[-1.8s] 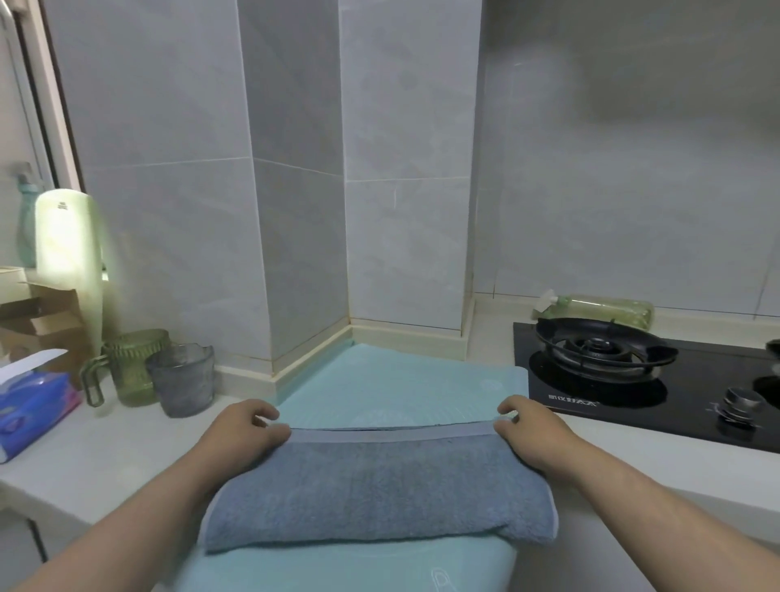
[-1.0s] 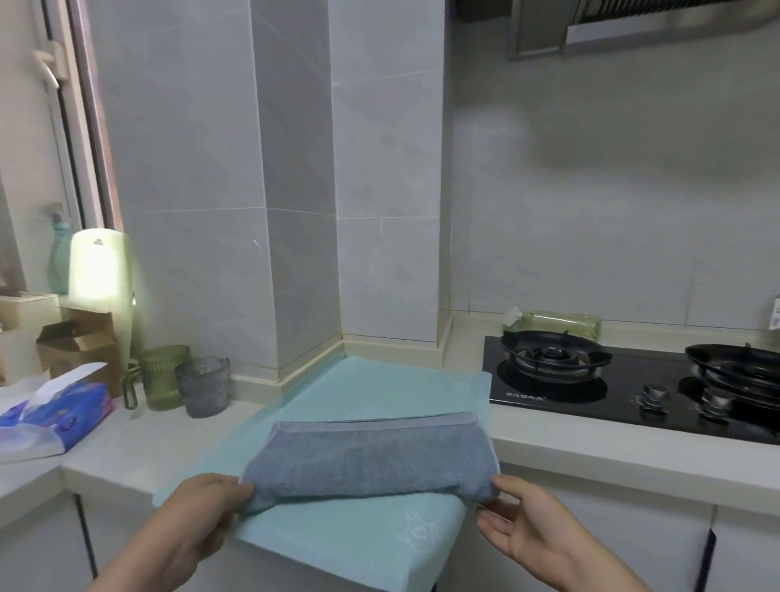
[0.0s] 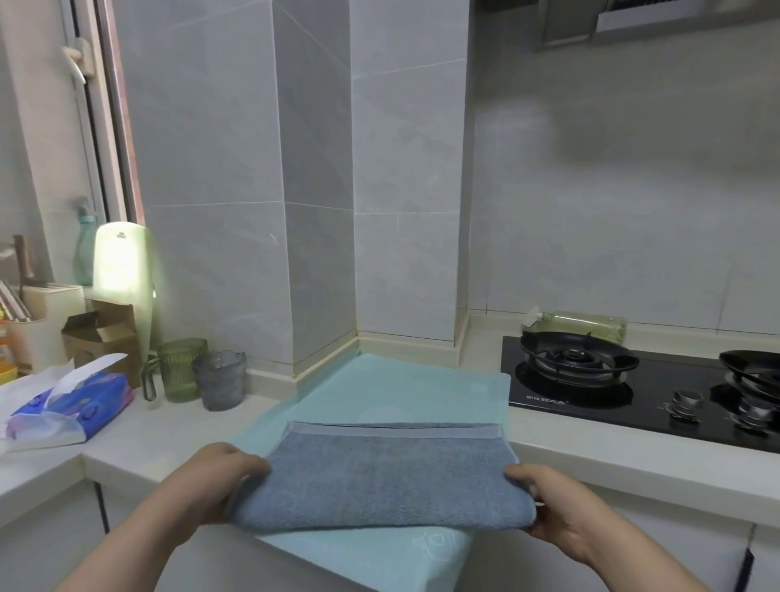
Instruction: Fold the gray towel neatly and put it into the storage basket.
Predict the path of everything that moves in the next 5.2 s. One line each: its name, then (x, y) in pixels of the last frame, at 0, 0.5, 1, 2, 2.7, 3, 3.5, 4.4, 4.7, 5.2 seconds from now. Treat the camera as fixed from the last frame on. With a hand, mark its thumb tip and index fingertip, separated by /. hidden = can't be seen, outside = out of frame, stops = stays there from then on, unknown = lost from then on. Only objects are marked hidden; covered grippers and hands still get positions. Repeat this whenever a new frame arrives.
gray-blue towel: (388, 478) (385, 482) (393, 478) (332, 475) (331, 485) (338, 500) (339, 505) (339, 494) (339, 497) (337, 488)
left hand: (267, 476)/(257, 478) (293, 446)/(285, 462) (288, 445)/(300, 446) (220, 463)/(219, 473) (196, 511)/(194, 512) (232, 449)/(226, 435) (252, 447)/(256, 434) (255, 422)/(247, 439) (258, 430)/(250, 435) (251, 418)/(244, 423)
right hand: (506, 478)/(503, 482) (491, 457)/(489, 469) (497, 458)/(500, 470) (432, 408)/(435, 435) (479, 478)/(476, 469) (443, 431)/(442, 427) (418, 428)/(425, 430) (428, 418)/(436, 426) (426, 417)/(430, 423) (446, 412)/(439, 415)

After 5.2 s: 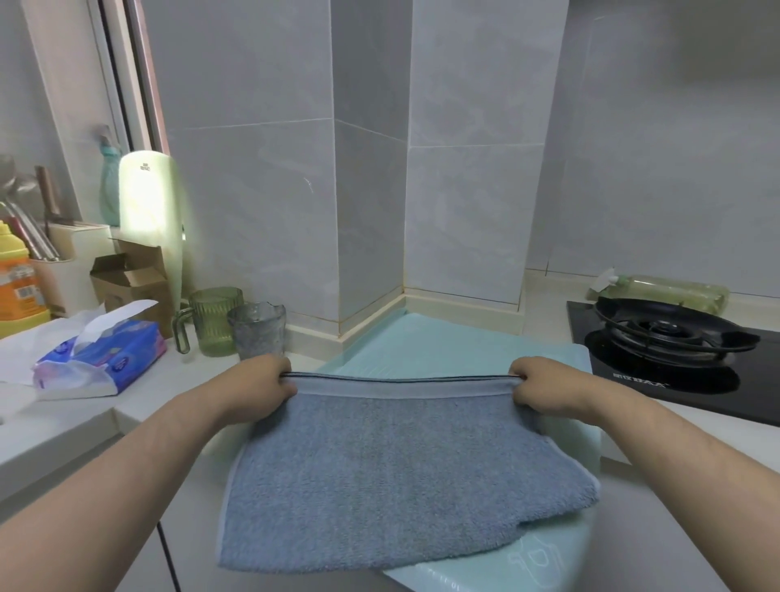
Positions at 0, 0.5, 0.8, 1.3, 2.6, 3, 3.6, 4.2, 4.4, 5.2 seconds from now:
gray-blue towel: (396, 470) (420, 378) (424, 406) (414, 451) (416, 452) (424, 448) (451, 445) (494, 450) (464, 456) (424, 447)
left hand: (295, 382)/(288, 388) (279, 287)/(290, 281) (283, 287)/(301, 274) (303, 366)/(317, 369) (256, 459)/(251, 447) (372, 424)/(360, 392) (464, 422)/(441, 390) (495, 386)/(494, 393) (383, 365)/(406, 378) (390, 406)/(389, 371)
right hand: (526, 391)/(519, 394) (568, 299)/(545, 289) (593, 316)/(552, 295) (535, 390)/(508, 387) (560, 469)/(583, 489) (539, 436)/(537, 447) (578, 429)/(575, 421) (590, 362)/(598, 349) (508, 348)/(501, 342) (477, 402)/(462, 404)

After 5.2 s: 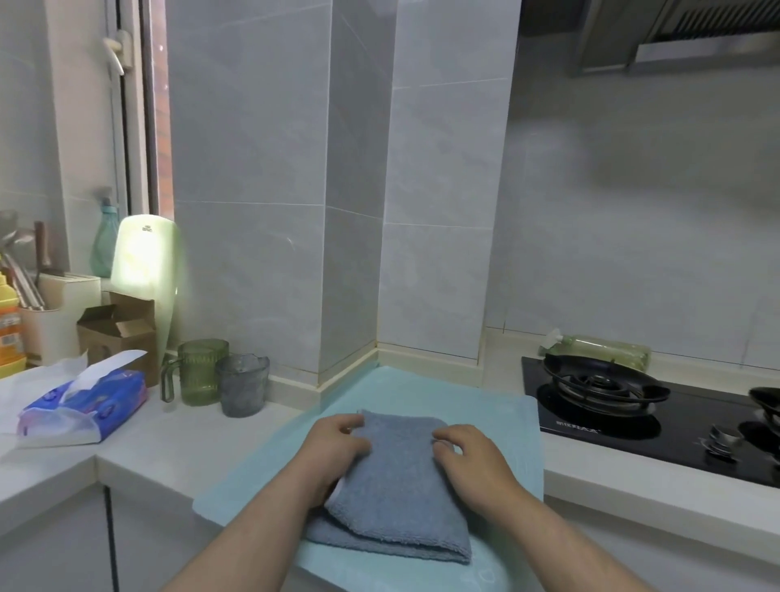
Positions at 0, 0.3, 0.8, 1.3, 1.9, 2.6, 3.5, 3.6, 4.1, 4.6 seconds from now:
gray-blue towel: (394, 486) (377, 485) (378, 484) (380, 485) (375, 483) (424, 467) (416, 468) (417, 468) (421, 471) (420, 477)
left hand: (365, 449)/(364, 417) (328, 453)/(354, 446) (350, 446)/(352, 436) (337, 449)/(327, 438) (337, 446)/(320, 468) (387, 447)/(376, 428) (369, 475)/(383, 448) (365, 477)/(382, 453) (367, 472)/(372, 457) (368, 465)/(390, 460)
right hand: (439, 444)/(427, 446) (411, 456)/(406, 439) (405, 473)/(411, 441) (432, 458)/(436, 472) (412, 462)/(416, 459) (471, 468)/(454, 435) (463, 475)/(451, 445) (468, 479)/(449, 446) (468, 473)/(459, 465) (468, 479)/(450, 434)

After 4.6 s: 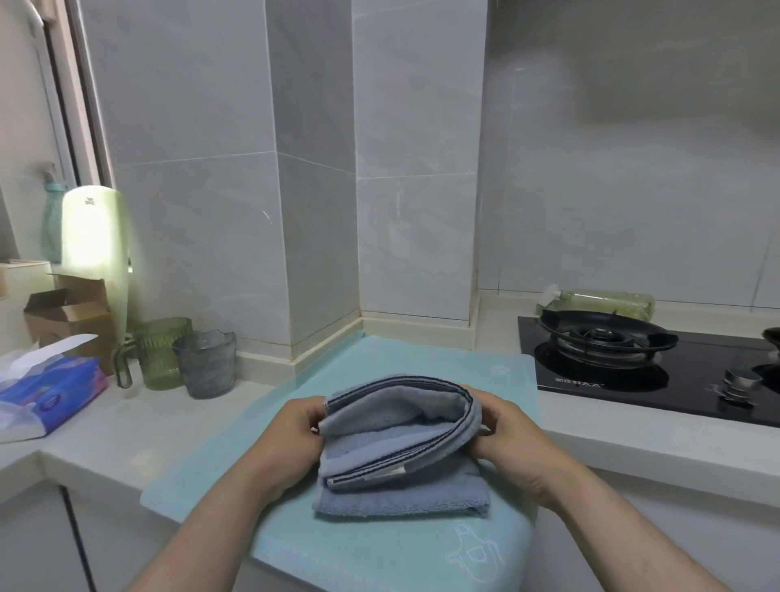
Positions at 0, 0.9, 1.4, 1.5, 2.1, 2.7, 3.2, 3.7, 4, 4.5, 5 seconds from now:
gray-blue towel: (400, 448) (406, 458) (406, 455) (408, 456) (410, 463) (408, 468) (412, 467) (403, 473) (410, 472) (403, 470) (417, 473)
left hand: (342, 439)/(364, 431) (329, 459)/(363, 398) (360, 466)/(344, 460) (359, 451)/(343, 450) (335, 475)/(360, 457) (315, 500)/(334, 482) (403, 474)/(366, 480) (392, 424)/(382, 383) (395, 446)/(387, 408) (359, 431)/(332, 400) (372, 453)/(362, 426)
right hand: (455, 446)/(433, 398) (452, 453)/(448, 399) (447, 443)/(454, 431) (446, 442)/(453, 430) (472, 467)/(465, 450) (476, 492)/(473, 476) (430, 395)/(425, 383) (418, 447)/(415, 403) (418, 440)/(421, 415) (442, 436)/(467, 407) (462, 479)/(476, 442)

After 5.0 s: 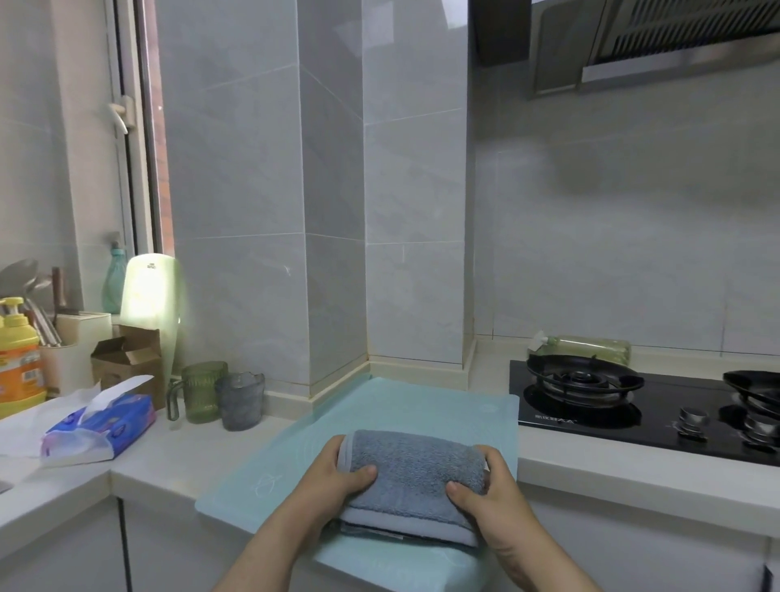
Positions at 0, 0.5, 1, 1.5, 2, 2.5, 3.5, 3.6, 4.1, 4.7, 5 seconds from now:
gray-blue towel: (411, 486) (378, 454) (381, 453) (378, 457) (380, 458) (380, 451) (531, 326) (564, 316) outside outside outside
left hand: (376, 469)/(368, 449) (328, 420)/(337, 431) (324, 417)/(336, 429) (320, 438)/(323, 450) (320, 436)/(335, 445) (327, 440)/(340, 437) (463, 317)/(469, 307) (492, 308)/(498, 297) (732, 261)/(735, 252) outside outside
right hand: (446, 491)/(457, 462) (427, 418)/(415, 429) (432, 415)/(422, 434) (428, 427)/(423, 451) (426, 433)/(417, 446) (419, 438)/(407, 439) (600, 326)/(602, 329) (637, 313)/(638, 319) outside outside outside

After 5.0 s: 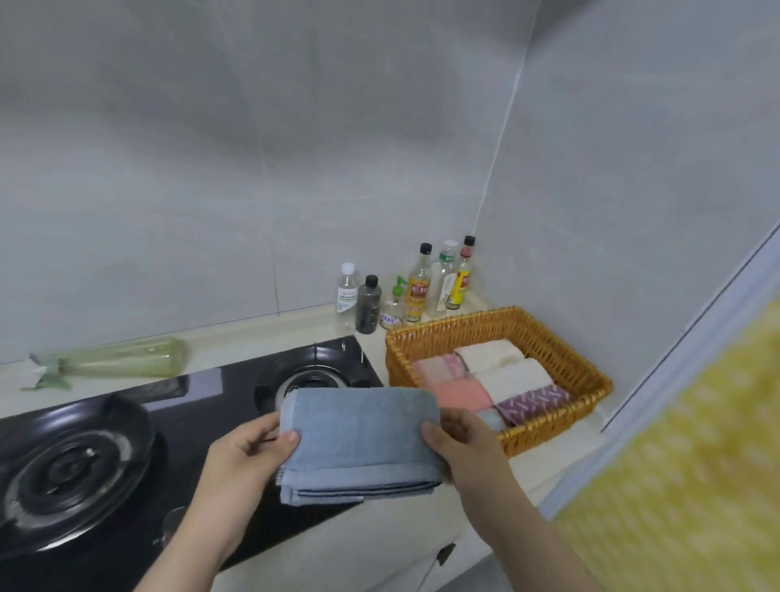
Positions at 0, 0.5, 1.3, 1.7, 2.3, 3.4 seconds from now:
gray-blue towel: (361, 443) (421, 391) (479, 346) (472, 355) (481, 347) (475, 355)
left hand: (294, 438)/(302, 415) (370, 395)/(376, 376) (459, 357)/(449, 335) (453, 366)/(438, 349) (482, 340)/(452, 328) (468, 354)/(446, 339)
right hand: (421, 423)/(423, 419) (463, 370)/(462, 369) (502, 345)/(494, 329) (494, 350)/(485, 338) (489, 338)/(479, 333) (487, 348)/(476, 333)

